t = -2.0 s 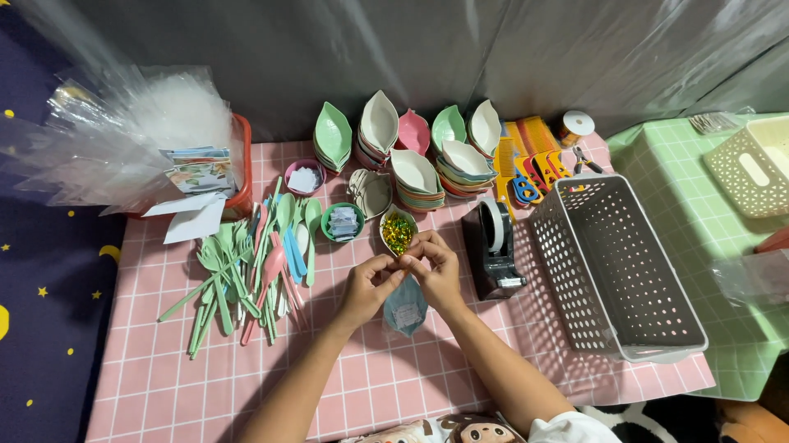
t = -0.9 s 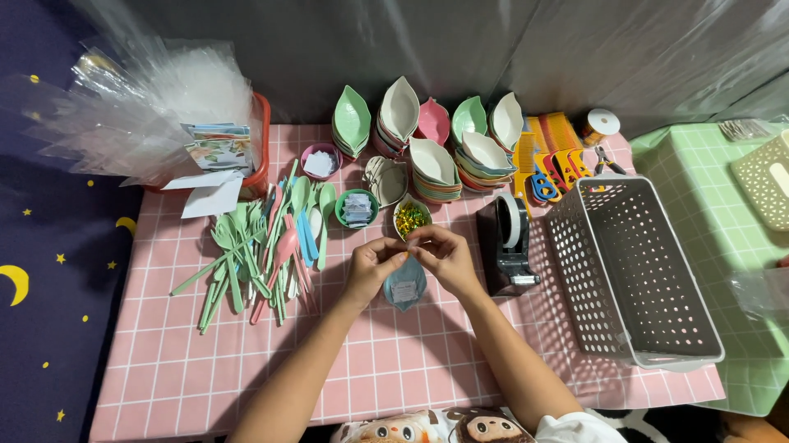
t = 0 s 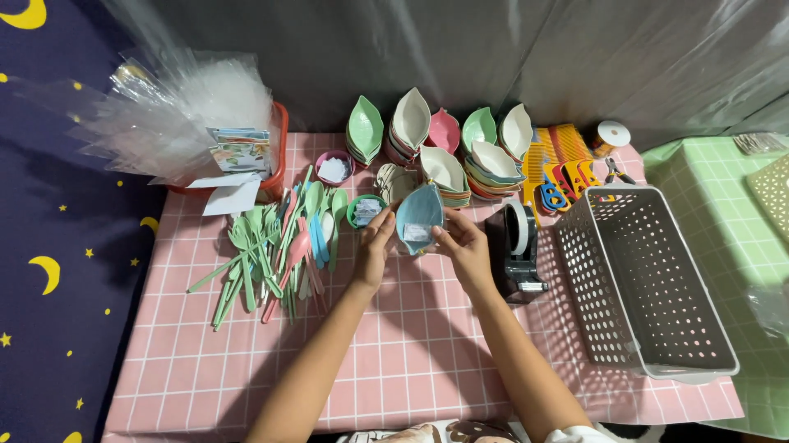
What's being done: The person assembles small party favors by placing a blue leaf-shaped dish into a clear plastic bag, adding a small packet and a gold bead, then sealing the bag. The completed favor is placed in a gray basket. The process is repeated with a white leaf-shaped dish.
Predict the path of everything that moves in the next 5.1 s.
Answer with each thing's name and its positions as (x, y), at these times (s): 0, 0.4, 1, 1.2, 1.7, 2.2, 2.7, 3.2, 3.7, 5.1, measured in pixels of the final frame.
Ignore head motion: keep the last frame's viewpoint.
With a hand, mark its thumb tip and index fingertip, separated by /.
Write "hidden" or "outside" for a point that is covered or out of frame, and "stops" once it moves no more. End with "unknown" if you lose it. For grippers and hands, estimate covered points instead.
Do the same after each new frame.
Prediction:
blue leaf-shaped dish in a clear plastic bag: (419, 219) (417, 223) (413, 224) (410, 221) (409, 222) (424, 232) (409, 261) (417, 262) stops
left hand: (398, 212)/(405, 199) (398, 229)/(413, 224) (392, 235)/(405, 249) (390, 230)/(404, 242) (391, 243)/(398, 234) (414, 267)/(424, 235) (405, 235)/(407, 229) (423, 248)/(425, 242) (422, 249)/(422, 244) (411, 237)/(412, 233)
right hand: (433, 227)/(436, 208) (439, 228)/(443, 222) (443, 227)/(439, 233) (440, 230)/(436, 226) (433, 234)/(439, 223) (436, 241)/(429, 226) (413, 268)/(404, 256) (427, 243)/(428, 241) (434, 240)/(433, 245) (415, 250)/(424, 240)

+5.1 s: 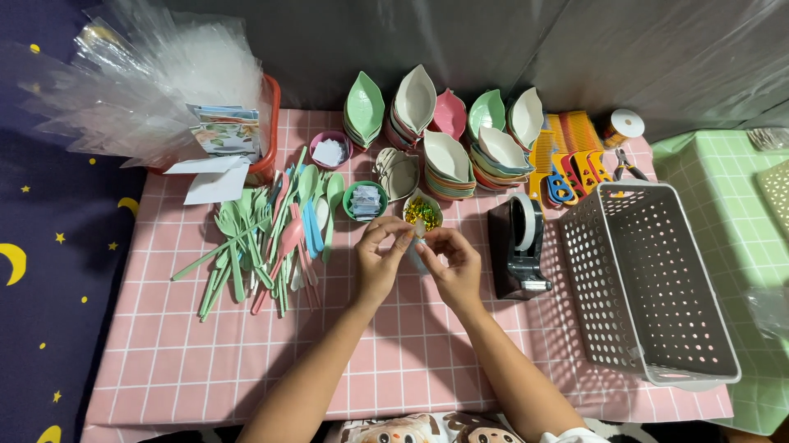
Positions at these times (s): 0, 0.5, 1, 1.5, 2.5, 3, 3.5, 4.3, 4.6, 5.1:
blue leaf-shaped dish in a clear plastic bag: (419, 255) (414, 260) (422, 274) (416, 277) (419, 282) (419, 282) (421, 283) (423, 285) (420, 286) (415, 280)
gold twist tie: hidden (412, 233) (421, 239) (420, 241) (424, 244) (423, 244) (422, 245) (422, 248) (421, 248) (421, 242)
left hand: (412, 233)/(414, 228) (412, 234)/(413, 229) (415, 235)/(417, 232) (415, 236)/(417, 232) (415, 239)/(422, 242) (416, 244)/(420, 237) (419, 247)/(420, 237) (420, 249)/(421, 240) (419, 249)/(421, 237) (419, 242)/(419, 230)
right hand: (415, 246)/(425, 235) (418, 246)/(416, 233) (426, 242)/(428, 237) (421, 244)/(422, 241) (429, 242)/(423, 245) (430, 241)/(427, 245) (432, 242)/(423, 245) (432, 245)/(423, 249) (425, 247)/(422, 247) (422, 243)/(422, 236)

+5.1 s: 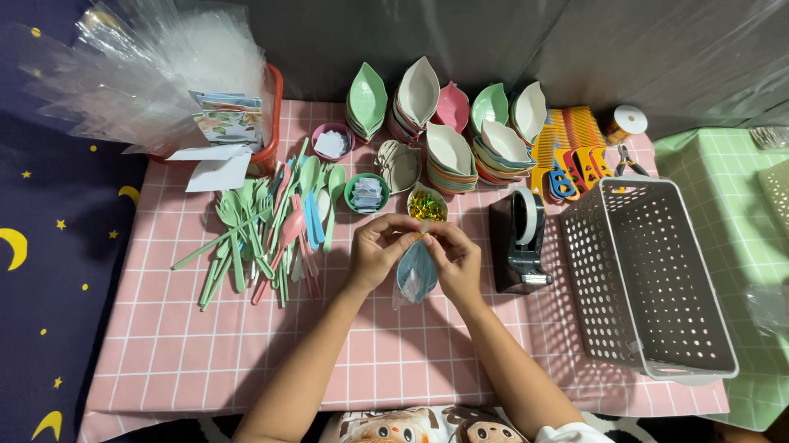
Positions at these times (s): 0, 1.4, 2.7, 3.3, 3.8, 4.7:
blue leaf-shaped dish in a clear plastic bag: (415, 271) (407, 285) (415, 280) (411, 283) (412, 277) (409, 271)
left hand: (420, 233)/(420, 221) (411, 225)/(407, 230) (425, 239)/(426, 235) (418, 250)/(418, 249) (411, 236)/(417, 243) (411, 233)/(414, 236)
right hand: (423, 234)/(423, 227) (414, 241)/(413, 238) (434, 230)/(433, 227) (461, 217)/(457, 215) (414, 235)/(419, 233) (427, 228)/(426, 231)

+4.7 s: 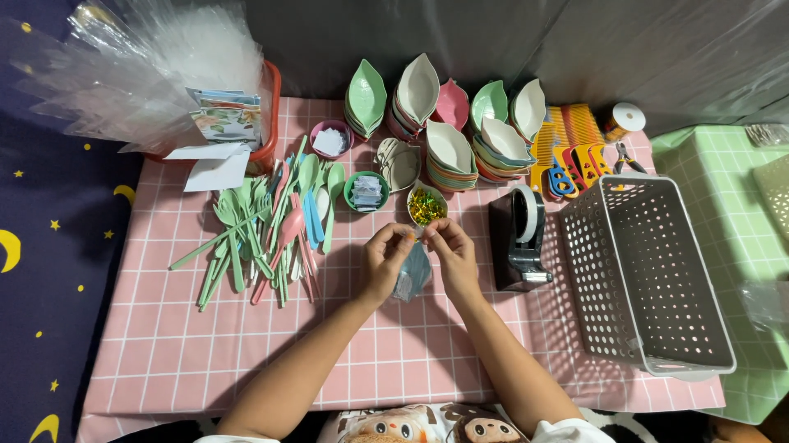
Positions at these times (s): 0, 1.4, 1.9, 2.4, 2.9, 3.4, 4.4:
left hand: (412, 232)/(416, 235) (409, 234)/(411, 231) (408, 234)/(413, 231) (410, 237)/(413, 231) (412, 233)/(408, 219) (404, 226)/(404, 229) (418, 230)/(419, 232)
right hand: (428, 227)/(427, 230) (421, 234)/(430, 226) (422, 233)/(420, 230) (420, 231)/(420, 229) (419, 228)/(420, 226) (418, 232)/(416, 232) (408, 242)/(411, 237)

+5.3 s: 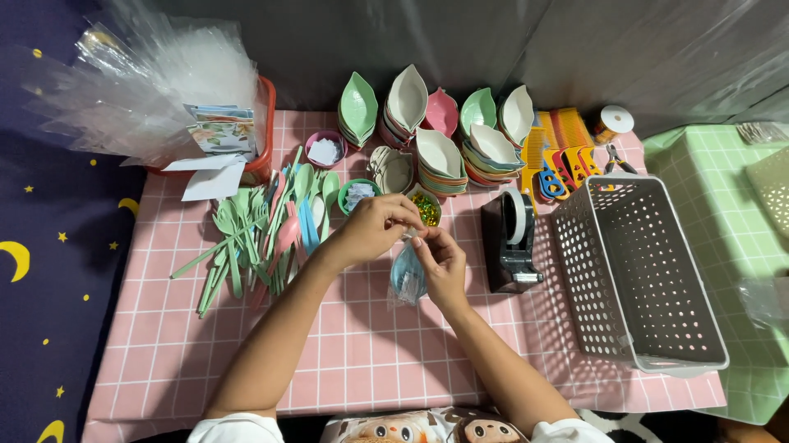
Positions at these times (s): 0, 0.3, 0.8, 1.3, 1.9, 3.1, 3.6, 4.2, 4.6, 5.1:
blue leaf-shaped dish in a clear plastic bag: (408, 273) (409, 272) (406, 273) (414, 267) (414, 265) (420, 258) (418, 269) stops
gold twist tie: (415, 231) (416, 233) (416, 235) (426, 229) (419, 228) (427, 229) (431, 227) (433, 228) (434, 230) (431, 234)
left hand: (400, 226)/(423, 228) (405, 215)/(435, 196) (421, 224)/(421, 227) (426, 228)/(424, 205) (415, 225)/(432, 224) (428, 229)/(433, 219) (427, 231)/(428, 225) (428, 230)/(428, 223) (429, 233)/(427, 229) (428, 243)/(431, 236)
right hand: (414, 238)/(416, 237) (415, 236)/(418, 234) (414, 240)/(417, 238) (428, 231)/(429, 231) (429, 230)/(430, 231) (431, 228)/(430, 224) (434, 225)/(434, 225) (435, 228)/(435, 225) (439, 227)/(442, 224) (434, 225)/(433, 226)

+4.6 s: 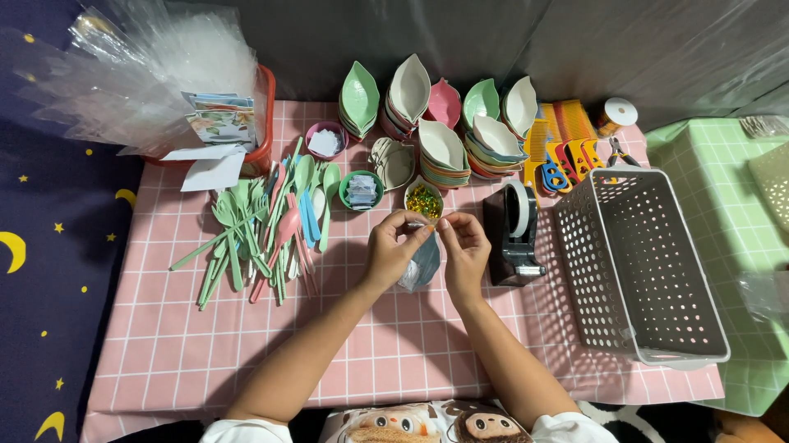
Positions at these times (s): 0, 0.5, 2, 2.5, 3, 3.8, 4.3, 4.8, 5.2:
blue leaf-shaped dish in a clear plastic bag: (420, 260) (420, 260) (433, 225) (425, 220) (404, 205) (430, 212) (428, 215) (418, 226) (405, 213)
gold twist tie: (436, 223) (434, 227) (399, 237) hidden hidden hidden (389, 226) (397, 231) (403, 235)
left hand: (432, 226)/(430, 221) (430, 236)/(433, 229) (401, 236)/(401, 250) (407, 228)/(416, 211) (381, 217)/(391, 221) (385, 232)/(383, 198) (388, 226)/(387, 223) (399, 224)/(411, 210) (410, 235)/(381, 190)
right hand: (442, 219)/(444, 217) (436, 218)/(436, 219) (452, 214)/(465, 204) (448, 209)/(452, 196) (432, 217)/(435, 216) (440, 213)/(447, 193) (445, 213)/(458, 186) (428, 221)/(438, 197) (424, 227)/(423, 203)

